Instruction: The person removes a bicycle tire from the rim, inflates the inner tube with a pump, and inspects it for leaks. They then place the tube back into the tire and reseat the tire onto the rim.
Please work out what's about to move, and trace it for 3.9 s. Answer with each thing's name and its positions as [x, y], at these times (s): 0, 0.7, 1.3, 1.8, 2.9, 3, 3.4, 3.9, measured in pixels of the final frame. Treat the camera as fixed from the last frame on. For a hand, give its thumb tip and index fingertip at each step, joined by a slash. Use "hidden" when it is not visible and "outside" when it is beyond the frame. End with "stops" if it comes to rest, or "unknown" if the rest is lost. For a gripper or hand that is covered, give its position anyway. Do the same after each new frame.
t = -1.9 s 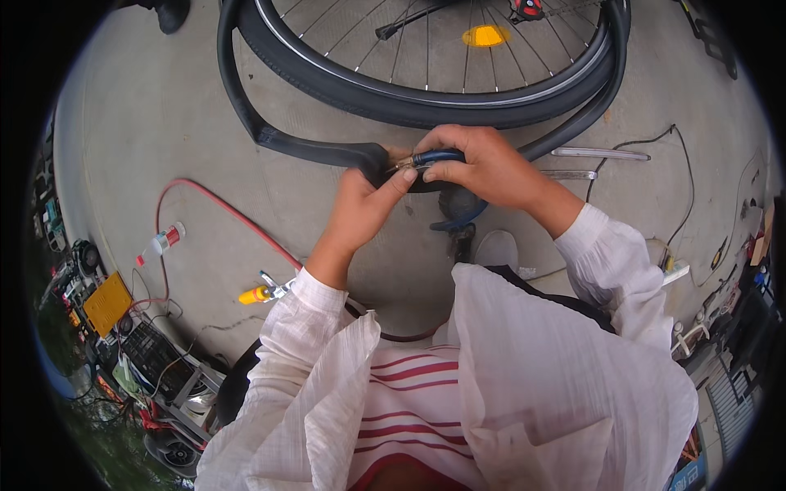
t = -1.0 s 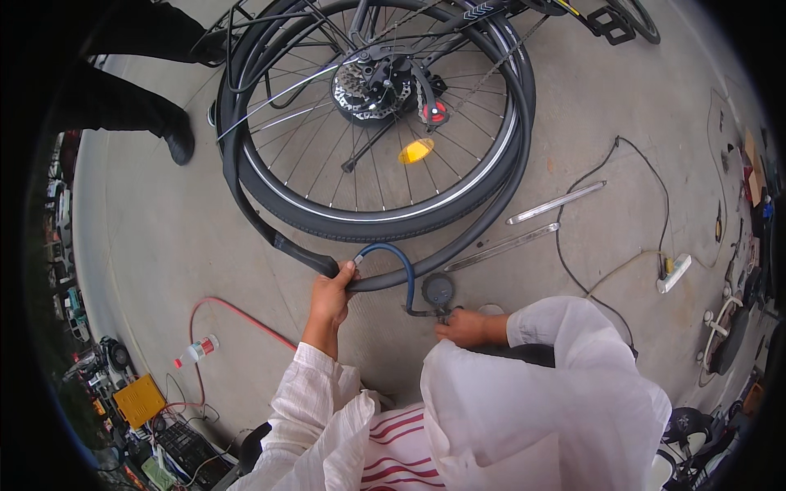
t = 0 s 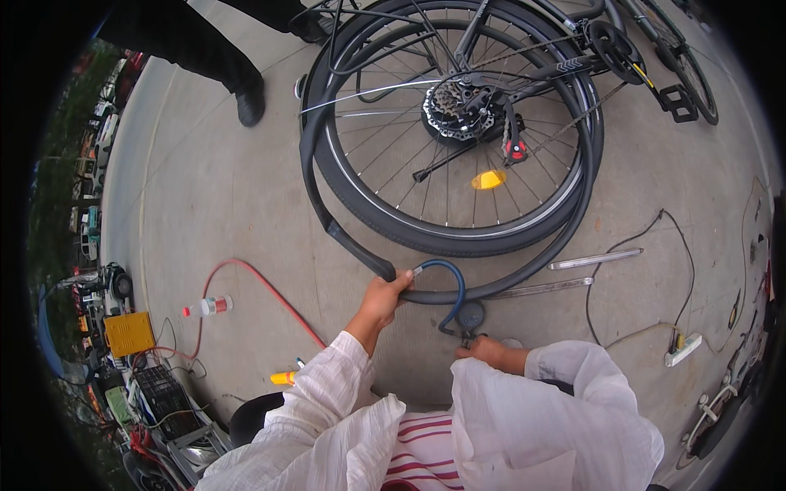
black bicycle inner tube: [424, 297] [448, 319] [383, 280] [397, 308] [438, 314] [438, 316] [428, 314] [424, 313]
tire inflator with gauge and blue hose: [469, 318] [474, 312] [472, 315] [472, 317] [466, 299] [467, 292] [477, 320] [480, 320]
left hand: [409, 272]/[410, 279] [431, 301]/[440, 306] [302, 250]/[310, 246] [356, 264]/[358, 265] [419, 301]/[426, 300] [424, 304]/[428, 304] [407, 298]/[411, 300] [397, 294]/[398, 298]
right hand: [465, 365]/[467, 357] [471, 362]/[467, 355] [473, 366]/[468, 356] [473, 362]/[469, 353] [458, 331]/[465, 305] [458, 314]/[476, 282] [462, 365]/[465, 359] [467, 363]/[470, 361]

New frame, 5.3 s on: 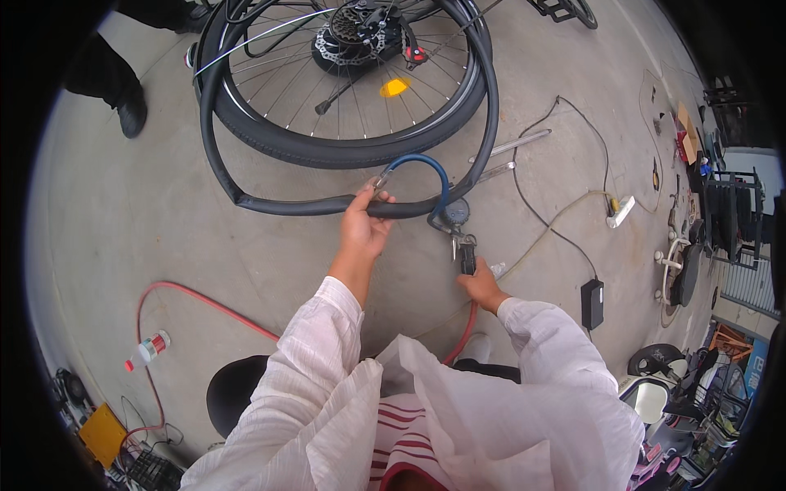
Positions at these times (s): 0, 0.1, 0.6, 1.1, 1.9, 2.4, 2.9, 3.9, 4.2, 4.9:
black bicycle inner tube: [393, 210] [401, 220] [433, 255] [420, 254] [393, 251] [424, 258] [408, 242] [402, 243] [403, 244] [396, 247]
tire inflator with gauge and blue hose: [456, 218] [463, 223] [539, 251] [580, 260] [569, 247] stops
left hand: [369, 186]/[374, 186] [377, 195]/[382, 196] [418, 230]/[421, 234] [445, 245]/[448, 246] [415, 236]/[418, 236] [408, 236]/[411, 237] [384, 221]/[389, 222] [383, 218]/[389, 219] [383, 219]/[389, 220] [372, 222]/[381, 225]
right hand: [458, 276]/[468, 270] [475, 269]/[476, 271] [529, 289]/[520, 271] [568, 284]/[558, 272] [558, 277]/[546, 271] [556, 277]/[544, 271] [553, 283]/[539, 277] [558, 288]/[543, 277] stops

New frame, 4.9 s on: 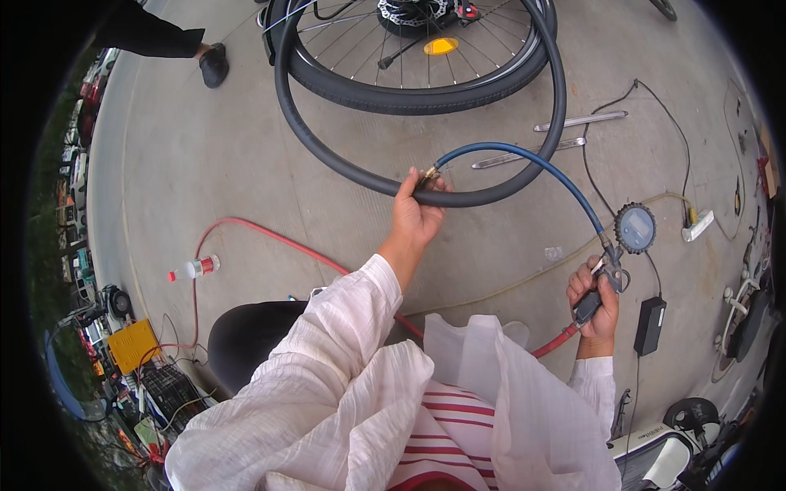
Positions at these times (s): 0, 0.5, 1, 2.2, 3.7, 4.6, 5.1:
black bicycle inner tube: [436, 199] [440, 203] [426, 193] [462, 204] [459, 227] stops
tire inflator with gauge and blue hose: [630, 232] [623, 221] [605, 221] [608, 222] [612, 221] stops
left hand: [413, 169]/[423, 174] [420, 181]/[426, 183] [406, 189]/[381, 190] [446, 173]/[435, 183] [445, 188]/[448, 208] stops
right hand: [608, 278]/[592, 262] [600, 273]/[581, 256] [585, 276]/[564, 262] [580, 282]/[561, 265] [584, 282]/[565, 265] stops

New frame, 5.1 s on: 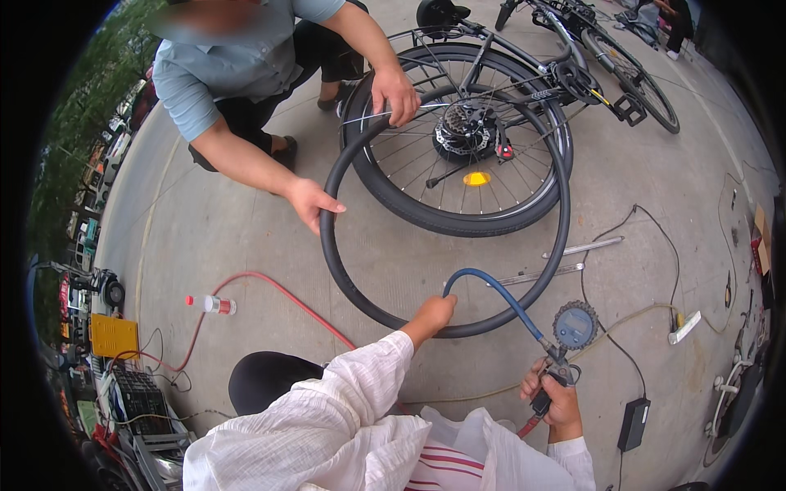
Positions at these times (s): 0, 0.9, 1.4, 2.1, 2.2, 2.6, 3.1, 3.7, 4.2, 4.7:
black bicycle inner tube: [457, 331] [452, 329] [459, 328] [377, 259] [379, 258] [396, 252] [383, 271] [368, 279] [382, 275] [405, 276]
tire inflator with gauge and blue hose: [572, 330] [571, 329] [573, 331] [567, 345] [568, 345] [562, 342] [562, 339] [544, 322] stops
left hand: [451, 298]/[447, 313] [446, 301]/[442, 315] [456, 312]/[447, 325] [352, 151]/[349, 123] [356, 148]/[353, 119] [376, 120]/[373, 95] [386, 123]/[378, 116] [396, 149]/[383, 148] [398, 161]/[394, 155] [371, 139]/[369, 133]
right hand: [550, 378]/[537, 367] [548, 378]/[537, 366] [551, 367]/[541, 356] [566, 377]/[561, 380] [568, 374]/[564, 377] [542, 377]/[536, 377] [536, 375]/[528, 375] [488, 307]/[487, 304] [470, 200]/[485, 198] [540, 250]/[556, 239]

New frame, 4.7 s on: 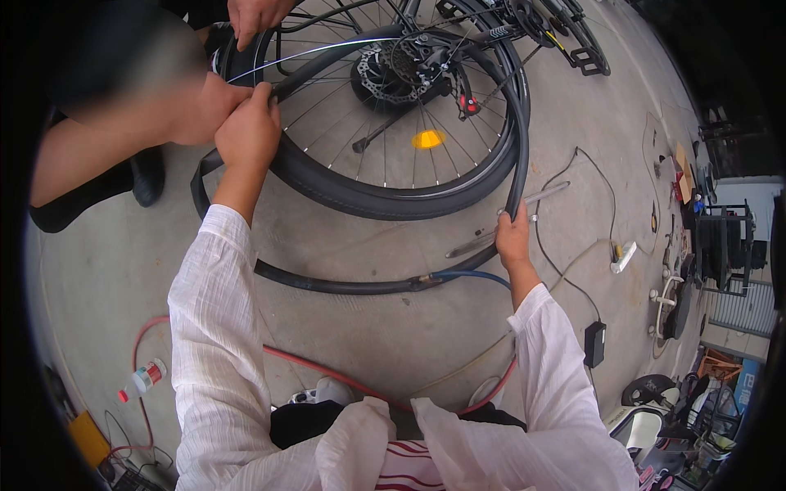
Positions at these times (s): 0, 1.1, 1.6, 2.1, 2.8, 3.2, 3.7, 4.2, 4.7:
black bicycle inner tube: [362, 287] [345, 279] [357, 279] [366, 277] [361, 285] [359, 288] [351, 272] [349, 257] [347, 259]
left hand: [272, 102]/[267, 93] [333, 278]/[339, 275] [350, 268]/[357, 270] [353, 269]/[364, 273] [353, 279]/[357, 273] [345, 281]/[354, 278] [340, 276]/[350, 273] [339, 251]/[343, 250] [333, 251]/[341, 254]
right hand: [501, 213]/[514, 198] [352, 275]/[354, 270] [367, 274]/[369, 269] [378, 270]/[375, 274] [368, 287]/[369, 285] [372, 288]/[369, 291] [362, 253]/[361, 251] [359, 251]/[357, 255] [364, 254]/[356, 257]

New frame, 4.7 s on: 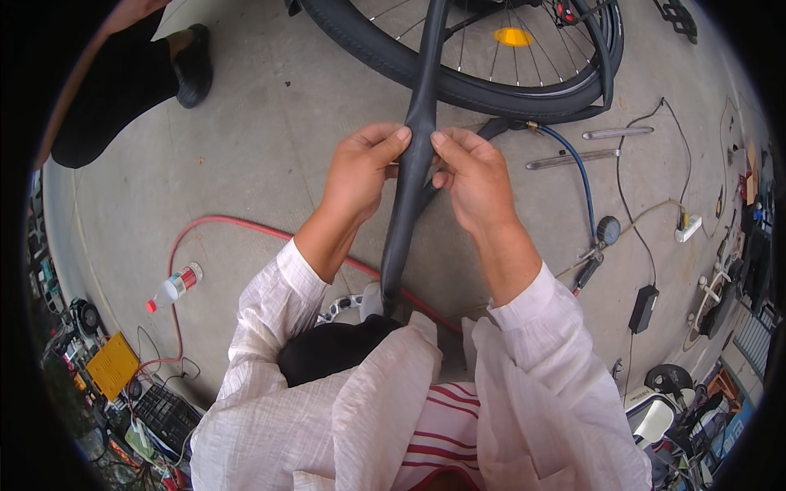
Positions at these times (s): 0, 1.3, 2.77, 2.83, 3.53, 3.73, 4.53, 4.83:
black bicycle inner tube: [420, 139] [412, 146] [422, 152] [422, 153] [390, 140] [374, 123] [371, 134] [376, 139]
left hand: [404, 128]/[413, 134] [404, 137]/[406, 144] [405, 141]/[413, 149] [406, 141]/[414, 149] [370, 113]/[382, 117] [333, 91]/[350, 93] [328, 96]/[346, 94] [320, 98]/[338, 94]
right hand: [441, 135]/[431, 139] [424, 144]/[430, 148] [439, 145]/[437, 149] [439, 145]/[437, 149] [379, 297]/[363, 267] [421, 268]/[412, 250] [430, 289]/[433, 278] [458, 260]/[465, 248]

